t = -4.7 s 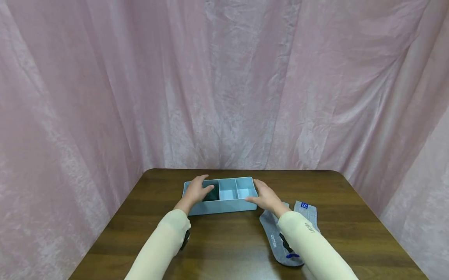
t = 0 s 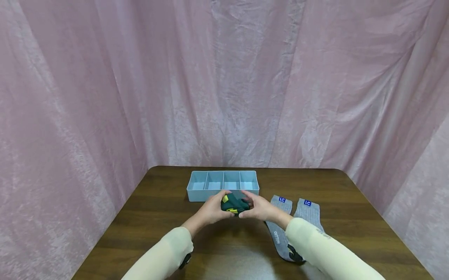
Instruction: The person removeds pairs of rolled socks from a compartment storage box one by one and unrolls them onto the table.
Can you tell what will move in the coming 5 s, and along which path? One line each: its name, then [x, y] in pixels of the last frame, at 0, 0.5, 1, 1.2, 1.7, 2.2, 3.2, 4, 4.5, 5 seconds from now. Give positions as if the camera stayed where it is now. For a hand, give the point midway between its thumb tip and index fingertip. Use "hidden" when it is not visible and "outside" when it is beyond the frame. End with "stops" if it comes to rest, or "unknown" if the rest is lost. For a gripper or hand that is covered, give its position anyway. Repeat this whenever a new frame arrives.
dark green sock with yellow marks: [235, 203] [233, 218] [232, 228] [231, 228] [230, 237] [232, 238] [232, 237] [233, 237] stops
dark green sock with yellow marks: [236, 204] [234, 218] [233, 228] [233, 229] [232, 239] [234, 240] [234, 239] [236, 239] stops
left hand: [232, 203] [230, 217] [225, 230] [224, 235] [223, 242] [222, 246] [222, 249] [221, 254] stops
right hand: [237, 202] [235, 219] [234, 227] [233, 228] [233, 224] [234, 218] [232, 217] [233, 216] [239, 209] [238, 211]

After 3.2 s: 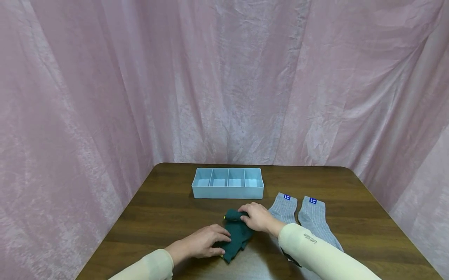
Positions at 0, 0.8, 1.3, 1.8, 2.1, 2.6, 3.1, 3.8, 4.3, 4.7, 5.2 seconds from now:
dark green sock with yellow marks: [236, 234] [238, 234] [240, 234] [240, 233] [241, 232] [241, 232] [241, 232] [239, 230] [230, 227] [226, 224] [225, 224]
dark green sock with yellow marks: [239, 236] [241, 236] [242, 236] [243, 235] [244, 235] [244, 235] [244, 234] [242, 233] [231, 230] [226, 228] [225, 228]
left hand: [227, 246] [226, 250] [225, 253] [225, 253] [224, 253] [225, 253] [225, 252] [223, 251] [208, 235] [203, 223] [208, 213]
right hand: [237, 214] [238, 213] [244, 206] [242, 209] [249, 204] [246, 206] [251, 206] [251, 212] [252, 221] [254, 231] [249, 238]

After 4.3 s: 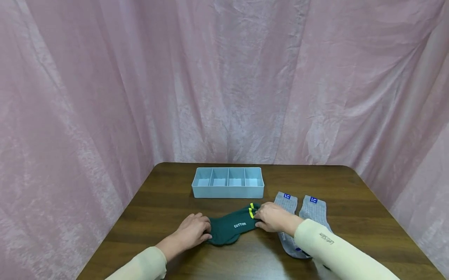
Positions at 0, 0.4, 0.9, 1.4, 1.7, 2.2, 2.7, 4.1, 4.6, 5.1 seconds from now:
dark green sock with yellow marks: [230, 226] [226, 224] [225, 224] [231, 224] [236, 226] [241, 228] [241, 228] [241, 225] stops
dark green sock with yellow marks: [232, 229] [226, 228] [225, 229] [231, 228] [236, 230] [241, 231] stops
left hand: [208, 235] [203, 223] [208, 213] [225, 217] [232, 216] [242, 217] [242, 216] [223, 213] stops
right hand: [253, 221] [254, 231] [249, 238] [244, 243] [242, 249] [241, 253] [241, 252] [252, 234] stops

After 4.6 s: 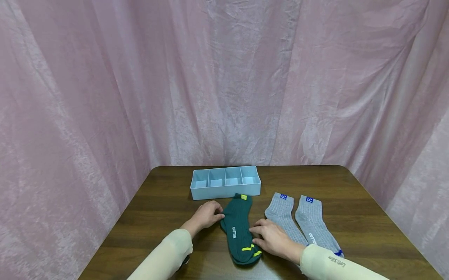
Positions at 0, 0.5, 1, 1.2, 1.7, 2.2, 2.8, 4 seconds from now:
dark green sock with yellow marks: [238, 226] [236, 226] [230, 224] [225, 223] [214, 223] [216, 225] [212, 231] [210, 233]
left hand: [221, 214] [219, 213] [209, 215] [204, 216] [201, 209] [212, 221] [215, 226] [220, 214]
right hand: [249, 235] [249, 236] [249, 236] [249, 236] [249, 236] [249, 236] [249, 236] [232, 262]

